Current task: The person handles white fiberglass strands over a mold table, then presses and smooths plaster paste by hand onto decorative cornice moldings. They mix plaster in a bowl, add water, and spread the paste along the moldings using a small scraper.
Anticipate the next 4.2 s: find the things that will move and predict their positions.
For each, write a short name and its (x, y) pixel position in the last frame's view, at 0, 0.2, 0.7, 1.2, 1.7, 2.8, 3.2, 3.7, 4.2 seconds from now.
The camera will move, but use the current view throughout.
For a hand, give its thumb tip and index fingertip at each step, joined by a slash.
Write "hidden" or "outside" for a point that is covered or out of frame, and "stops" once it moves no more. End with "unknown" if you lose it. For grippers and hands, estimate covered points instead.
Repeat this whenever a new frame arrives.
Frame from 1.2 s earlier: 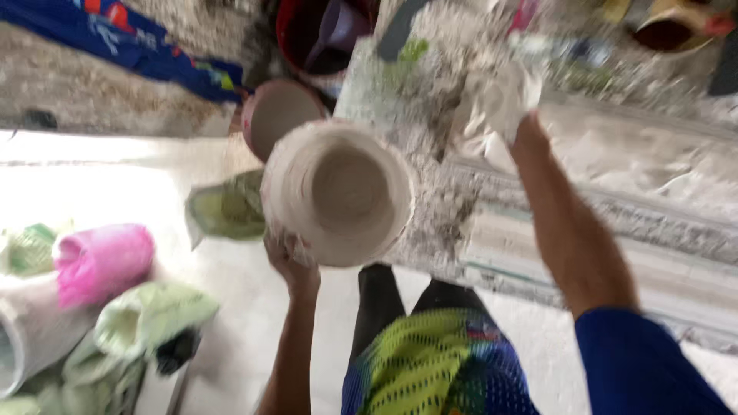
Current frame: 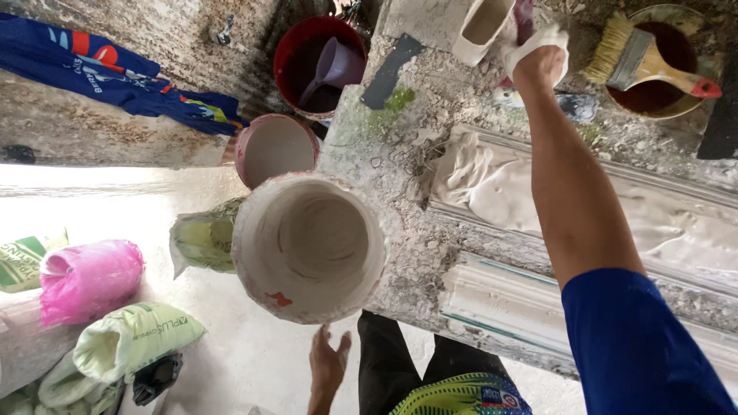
pink flexible scraper strip: (522, 25) (574, 17) (514, 277) (464, 399) (342, 399) outside (439, 398) (450, 163) (453, 163)
left hand: (347, 335)/(327, 324) (376, 343)/(368, 333) (437, 313)/(421, 277) (400, 301)/(405, 290) (341, 318)/(348, 307) (361, 308)/(362, 290) (381, 288)/(376, 263) (413, 187)/(400, 172) (408, 192)/(402, 189)
right hand: (507, 41)/(546, 36) (542, 11)/(560, 24) (488, 187)/(496, 176) (468, 288)/(465, 243) (438, 240)/(424, 239) (471, 241)/(466, 246) (492, 211)/(480, 194) (470, 102)/(463, 99) (460, 98)/(456, 98)

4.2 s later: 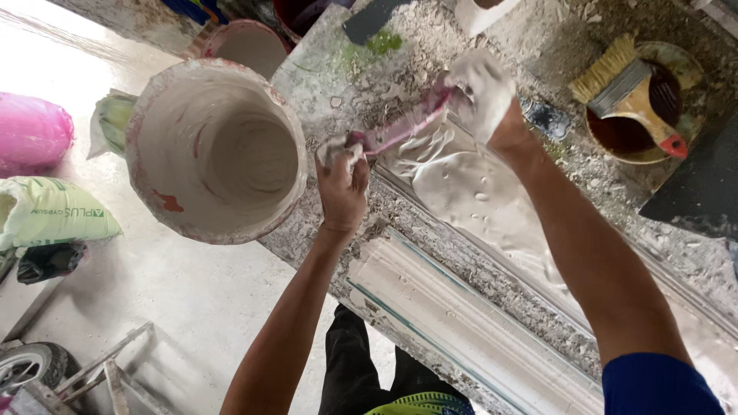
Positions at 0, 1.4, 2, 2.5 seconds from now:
pink flexible scraper strip: (406, 124) (403, 139) (402, 122) (400, 132)
left hand: (364, 157)/(359, 151) (368, 171)/(359, 168) (376, 156)/(368, 141) (378, 168)/(367, 157)
right hand: (453, 79)/(449, 76) (435, 126)/(437, 120) (435, 93)/(420, 82) (428, 105)/(419, 91)

